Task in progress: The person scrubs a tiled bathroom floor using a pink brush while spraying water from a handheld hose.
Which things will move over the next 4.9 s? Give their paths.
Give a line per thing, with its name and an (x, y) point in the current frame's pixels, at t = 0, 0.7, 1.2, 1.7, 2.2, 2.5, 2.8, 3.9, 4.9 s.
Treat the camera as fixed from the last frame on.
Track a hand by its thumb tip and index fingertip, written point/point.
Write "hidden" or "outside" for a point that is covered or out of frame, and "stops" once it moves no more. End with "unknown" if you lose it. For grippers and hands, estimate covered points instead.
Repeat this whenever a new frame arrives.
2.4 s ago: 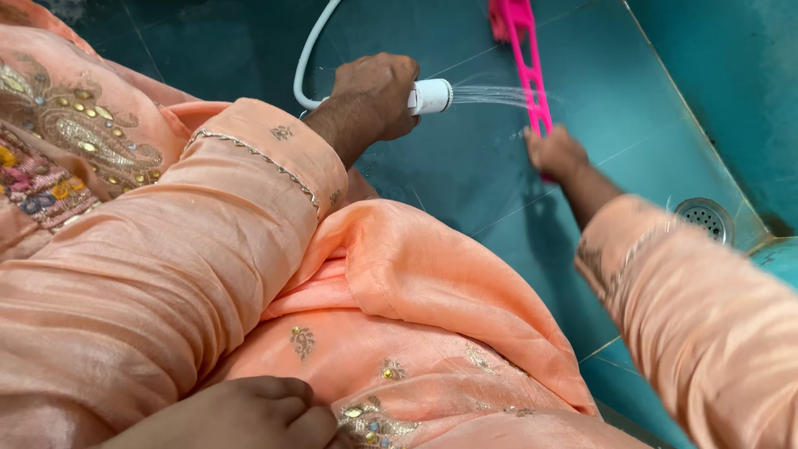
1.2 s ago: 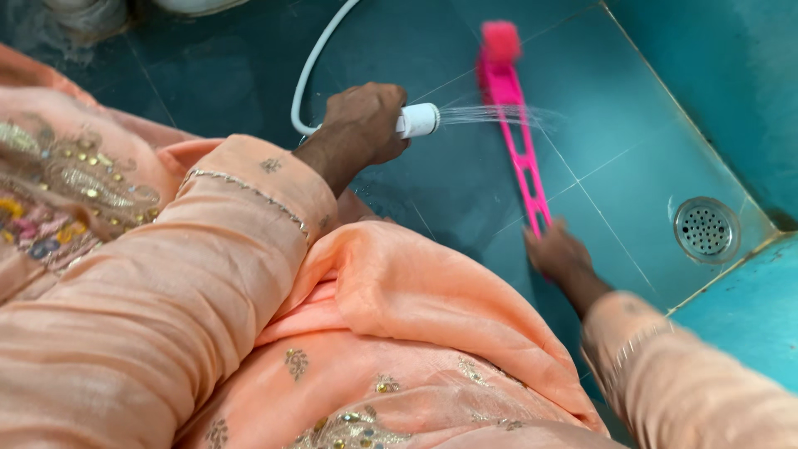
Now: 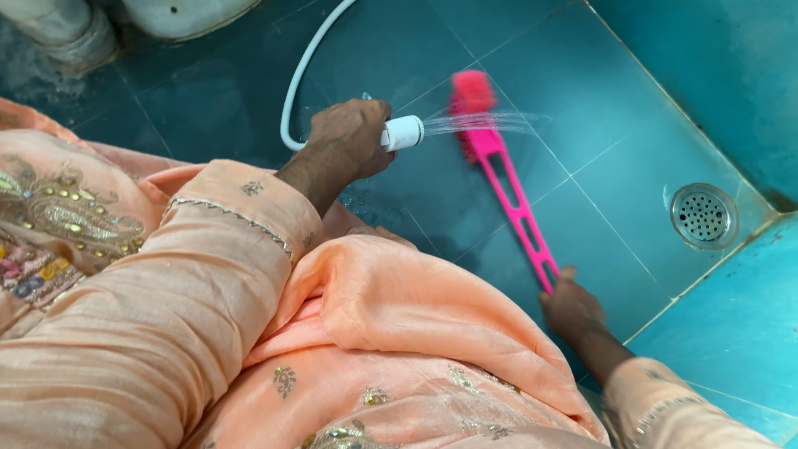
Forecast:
pink long-handled scrub brush: (505, 181) (435, 109) (480, 211) (393, 58) (468, 215) (422, 79) (433, 117) (475, 157) (512, 179)
right hand: (542, 295)/(565, 280) (457, 183)/(486, 171) (526, 322)/(543, 306) (415, 143)/(437, 133) (498, 313)/(522, 302) (427, 165)/(453, 159) (450, 203)/(471, 189) (494, 253)/(514, 241) (506, 276)/(526, 267)

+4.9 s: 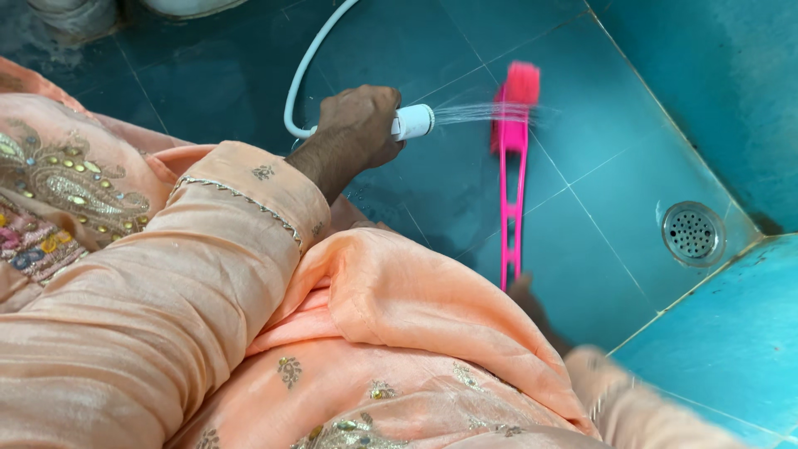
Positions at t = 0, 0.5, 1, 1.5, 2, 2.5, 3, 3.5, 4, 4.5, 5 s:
pink long-handled scrub brush: (514, 181) (543, 73) (518, 184) (540, 93) (520, 205) (557, 78) (609, 196) (448, 85) (608, 156) (520, 84) (626, 177)
right hand: (502, 277)/(522, 270) (523, 152)/(535, 165) (507, 277)/(518, 282) (513, 164)/(528, 180) (505, 292)/(522, 297) (540, 149)/(551, 152) (541, 250)/(564, 261) (468, 159)/(495, 164) (570, 206)/(590, 225) (508, 142)/(518, 159) (573, 222)/(597, 238)

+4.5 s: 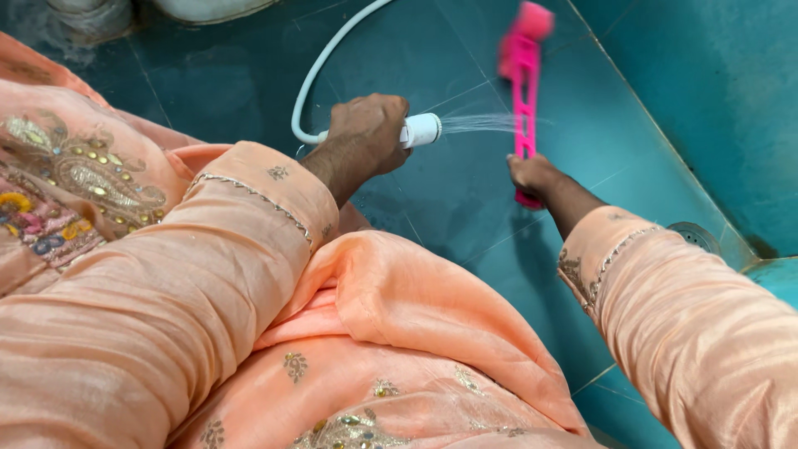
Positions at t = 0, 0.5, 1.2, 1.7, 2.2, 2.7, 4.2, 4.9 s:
pink long-handled scrub brush: (525, 100) (626, 193) (479, 116) (634, 219) (437, 136) (632, 197) (460, 186) (479, 137)
white handheld sprayer with hose: (410, 131) (410, 127) (412, 124) (414, 125) (410, 125) (411, 129) (376, 124) (390, 100)
left hand: (403, 150)/(398, 129) (403, 149)/(398, 127) (406, 145)/(400, 122) (405, 145)/(401, 123) (404, 149)/(400, 122) (405, 149)/(402, 125) (378, 137)/(367, 123) (388, 110)/(388, 85)
right hand: (512, 156)/(521, 173) (574, 237)/(598, 253) (492, 197)/(516, 201) (569, 250)/(581, 275) (459, 213)/(479, 221) (582, 250)/(589, 274) (447, 268)/(469, 279) (487, 221)/(510, 222)

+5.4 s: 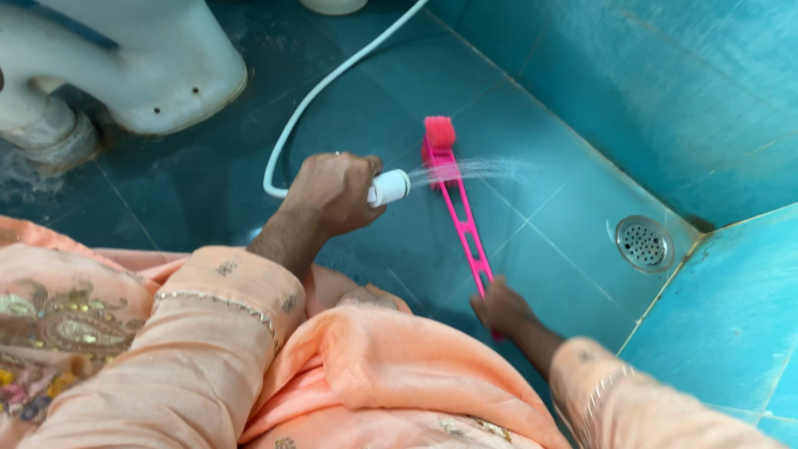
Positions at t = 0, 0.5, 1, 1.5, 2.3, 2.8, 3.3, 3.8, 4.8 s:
pink long-handled scrub brush: (461, 218) (475, 209) (466, 204) (472, 240) (423, 188) (425, 178) (422, 185) (422, 191) (397, 149)
white handheld sprayer with hose: (379, 191) (373, 191) (372, 196) (369, 194) (378, 207) (384, 220) (376, 206) (373, 195) (352, 190)
left hand: (377, 198)/(374, 182) (371, 196)/(370, 176) (376, 207)/(371, 186) (369, 206)/(366, 184) (376, 226)/(369, 199) (377, 235)/(368, 197) (379, 224)/(358, 186) (376, 213)/(356, 180) (349, 206)/(345, 189)
right hand: (475, 302)/(489, 299) (503, 289)/(520, 278) (485, 277)/(501, 272) (504, 329)/(522, 317) (400, 233)/(395, 236) (410, 198)/(403, 204) (403, 200)/(393, 212) (400, 241)/(398, 242) (429, 212)/(453, 193)

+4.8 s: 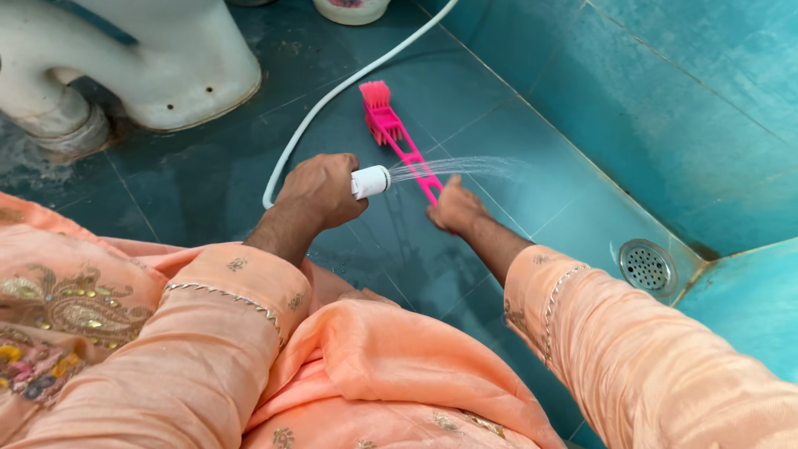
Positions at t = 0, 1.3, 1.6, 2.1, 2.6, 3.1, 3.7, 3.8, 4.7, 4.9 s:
pink long-handled scrub brush: (407, 150) (537, 234) (533, 207) (593, 239) (474, 178) (605, 260) (595, 242) (554, 207) (570, 213) (510, 201)
white handheld sprayer with hose: (360, 185) (351, 188) (356, 190) (357, 195) (355, 194) (361, 203) stops
left hand: (357, 200)/(353, 183) (347, 201)/(341, 188) (352, 205)/(348, 191) (350, 210)/(350, 193) (349, 211)/(349, 193) (354, 218)/(353, 198) stops
right hand: (435, 215)/(460, 198) (518, 294)/(538, 302) (509, 257)/(524, 267) (535, 272)/(542, 286) (492, 244)/(514, 246) (557, 297)/(555, 307) (549, 286)/(547, 296) (555, 267)/(564, 280) (548, 256)/(562, 277) (504, 249)/(520, 266)

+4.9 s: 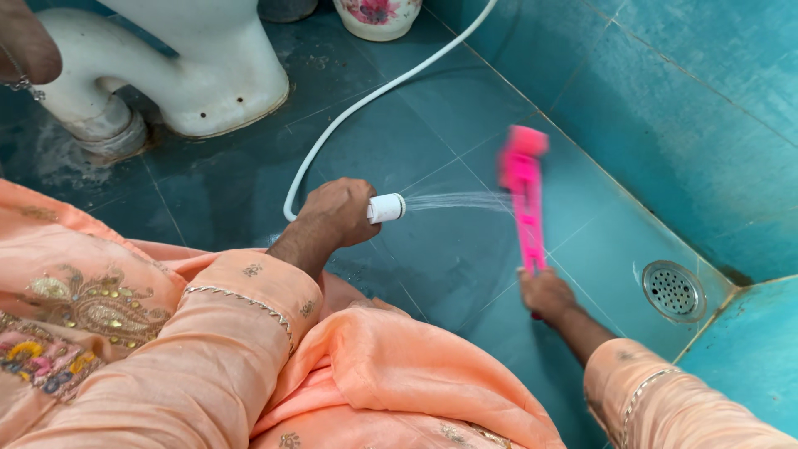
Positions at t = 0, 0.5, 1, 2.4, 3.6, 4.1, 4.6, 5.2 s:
pink long-handled scrub brush: (529, 215) (554, 213) (401, 214) (536, 211) (432, 254) (552, 249) (435, 203) (355, 165)
white handheld sprayer with hose: (377, 210) (375, 207) (376, 207) (375, 208) (378, 211) (374, 212) (356, 180) (293, 152)
left hand: (370, 225)/(370, 208) (367, 224)/(368, 207) (366, 225)/(367, 205) (366, 227)/(367, 209) (371, 228)/(370, 210) (368, 230)/(368, 211) (369, 196)/(352, 184) (321, 155)/(292, 164)
right hand: (521, 263)/(537, 280) (535, 258)/(546, 275) (448, 265)/(467, 261) (525, 263)/(553, 267) (490, 331)/(507, 325) (549, 310)/(575, 319) (460, 267)/(483, 270) (391, 218)/(406, 205)

